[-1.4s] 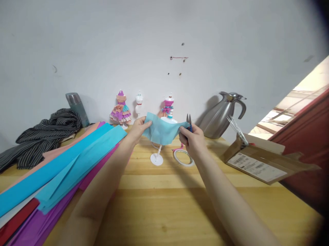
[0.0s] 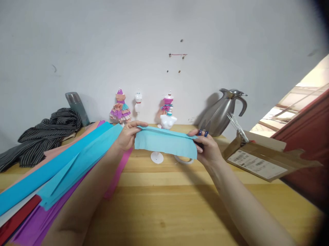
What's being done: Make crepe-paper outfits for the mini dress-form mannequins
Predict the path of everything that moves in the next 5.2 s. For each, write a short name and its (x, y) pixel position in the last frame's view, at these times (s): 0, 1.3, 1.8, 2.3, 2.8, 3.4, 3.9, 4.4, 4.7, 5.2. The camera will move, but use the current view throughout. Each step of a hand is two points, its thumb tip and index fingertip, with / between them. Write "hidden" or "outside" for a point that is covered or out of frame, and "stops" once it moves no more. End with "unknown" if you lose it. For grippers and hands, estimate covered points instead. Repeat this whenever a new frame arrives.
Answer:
light blue crepe paper piece: (166, 141) (166, 138) (165, 133) (166, 131) (164, 128) (164, 129) (165, 129) (165, 127) (164, 130) (166, 140)
blue-handled thread snips: (203, 133) (198, 131) (197, 126) (195, 122) (191, 121) (186, 118) (186, 117) (189, 117) (193, 120) (198, 123)
left hand: (142, 130)/(145, 126) (148, 127)/(146, 130) (148, 122)/(146, 124) (150, 119)/(149, 122) (151, 118)/(149, 121) (157, 117)/(156, 118) (157, 117)/(156, 119) (153, 116)/(152, 118) (145, 117)/(143, 119) (143, 131)/(142, 133)
right hand: (191, 137)/(190, 136) (189, 133)/(188, 131) (188, 128)/(187, 128) (187, 123)/(185, 125) (182, 121)/(182, 123) (177, 118)/(176, 120) (178, 117)/(177, 119) (181, 118)/(181, 121) (185, 123)/(187, 125) (189, 128)/(190, 129)

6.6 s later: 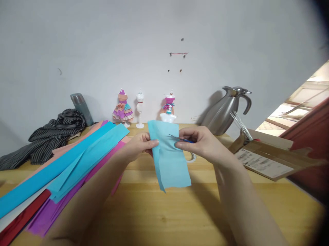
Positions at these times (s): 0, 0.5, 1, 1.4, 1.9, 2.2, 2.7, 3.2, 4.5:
light blue crepe paper piece: (169, 155) (165, 146) (164, 139) (159, 143) (160, 145) (157, 153) (152, 143) (155, 144) (160, 134)
blue-handled thread snips: (182, 140) (179, 131) (186, 127) (181, 135) (180, 139) (183, 137) (171, 137) (170, 136) (185, 126)
left hand: (160, 142)/(161, 147) (160, 143)/(162, 142) (153, 131)/(159, 137) (153, 132)/(157, 135) (164, 151)/(160, 133) (158, 146)/(153, 151) (150, 133)/(151, 139) (153, 136)/(151, 139) (154, 131)/(153, 131)
right hand: (174, 144)/(178, 146) (173, 136)/(181, 139) (177, 130)/(179, 110) (172, 138)/(170, 134) (172, 139)/(169, 142) (168, 137)/(167, 131) (162, 141)/(161, 131) (162, 140)/(160, 129) (170, 133)/(177, 136)

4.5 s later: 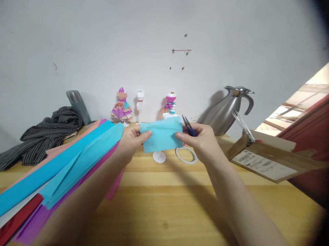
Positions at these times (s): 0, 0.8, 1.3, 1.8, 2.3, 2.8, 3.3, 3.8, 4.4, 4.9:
light blue crepe paper piece: (162, 135) (159, 141) (154, 141) (154, 147) (157, 151) (158, 151) (157, 150) (157, 151) (160, 152) (161, 155)
blue-handled thread snips: (189, 127) (185, 127) (192, 126) (180, 147) (178, 150) (177, 149) (179, 148) (178, 148) (178, 150) (178, 151)
left hand: (156, 131)/(155, 132) (156, 133)/(155, 133) (153, 134)/(150, 135) (153, 139)/(152, 141) (157, 143)/(157, 144) (157, 143)/(158, 143) (156, 142)/(157, 142) (157, 143)/(157, 143) (158, 145)/(159, 146) (159, 147)/(159, 148)
right hand: (174, 134)/(181, 137) (171, 133)/(182, 140) (194, 130)/(184, 135) (181, 149)/(177, 153) (178, 151)/(177, 159) (179, 150)/(177, 158) (181, 149)/(177, 157) (182, 149)/(178, 158) (180, 151)/(193, 161) (180, 151)/(195, 161)

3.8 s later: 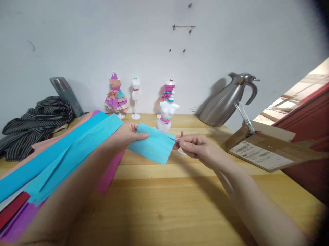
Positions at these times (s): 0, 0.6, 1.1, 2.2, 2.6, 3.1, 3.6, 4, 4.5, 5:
light blue crepe paper piece: (153, 144) (155, 145) (156, 148) (157, 150) (158, 153) (160, 156) (160, 154) (160, 154) (160, 154) (158, 149)
blue-handled thread snips: (176, 141) (175, 143) (175, 144) (175, 144) (173, 146) (171, 145) (171, 145) (171, 145) (172, 144) (192, 136)
left hand: (152, 136)/(153, 136) (154, 138)/(154, 138) (154, 140)/(155, 140) (158, 141)/(159, 140) (160, 144)/(160, 144) (162, 146)/(162, 146) (160, 145)/(161, 144) (161, 145)/(162, 144) (161, 145)/(160, 144) (158, 141)/(158, 140)
right hand: (179, 141)/(175, 151) (178, 144)/(191, 155) (178, 145)/(193, 154) (177, 145)/(193, 155) (175, 147)/(187, 157) (173, 147)/(184, 158) (174, 147)/(185, 157) (174, 146)/(185, 157) (175, 145)/(185, 156) (191, 133)/(187, 141)

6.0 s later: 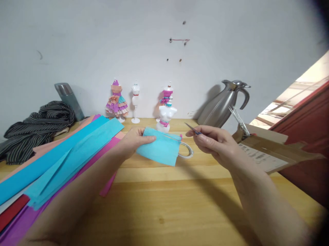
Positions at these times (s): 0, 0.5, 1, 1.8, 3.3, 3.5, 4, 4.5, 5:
light blue crepe paper piece: (159, 147) (179, 151) (185, 165) (171, 158) (164, 147) (164, 147) (168, 147) (163, 150) (160, 147)
blue-handled thread snips: (194, 130) (191, 141) (196, 155) (198, 144) (198, 142) (197, 144) (201, 146) (187, 145) (185, 144)
left hand: (160, 139)/(157, 139) (172, 172)/(192, 169) (180, 176)/(169, 150) (171, 154)/(168, 149) (162, 139)/(154, 144) (162, 140)/(154, 145) (162, 142)/(162, 141) (162, 141)/(150, 147) (158, 139)/(152, 144)
right hand: (195, 136)/(188, 137) (196, 148)/(201, 161) (184, 169)/(196, 171) (192, 157)/(186, 156) (202, 149)/(196, 154) (198, 150)/(193, 156) (193, 150)/(201, 157) (192, 145)/(186, 154) (189, 144)/(182, 153)

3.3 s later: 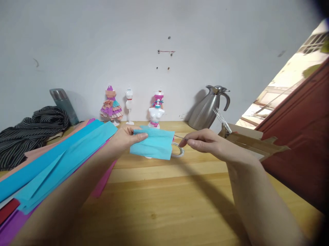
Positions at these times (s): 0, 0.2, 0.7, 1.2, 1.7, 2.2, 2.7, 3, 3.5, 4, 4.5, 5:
blue-handled thread snips: (182, 138) (181, 140) (184, 141) (173, 141) (171, 141) (170, 139) (170, 140) (170, 140) (170, 139) (170, 140) (168, 141) (167, 141)
left hand: (151, 136)/(144, 141) (151, 137)/(144, 142) (152, 139)/(152, 139) (151, 138)/(141, 145) (148, 137)/(143, 142) (147, 137)/(140, 143) (148, 138)/(142, 144) (148, 138)/(140, 144) (148, 137)/(141, 144) (150, 138)/(143, 144) (151, 139)/(149, 144) (152, 141)/(149, 145)
right hand: (184, 143)/(181, 149) (181, 144)/(179, 151) (177, 145)/(186, 151) (176, 141)/(173, 150) (174, 139)/(170, 149) (173, 138)/(171, 150) (172, 138)/(174, 152) (173, 138)/(173, 151) (173, 137)/(174, 151) (174, 138)/(190, 148) (171, 138)/(185, 147) (170, 140)/(184, 149)

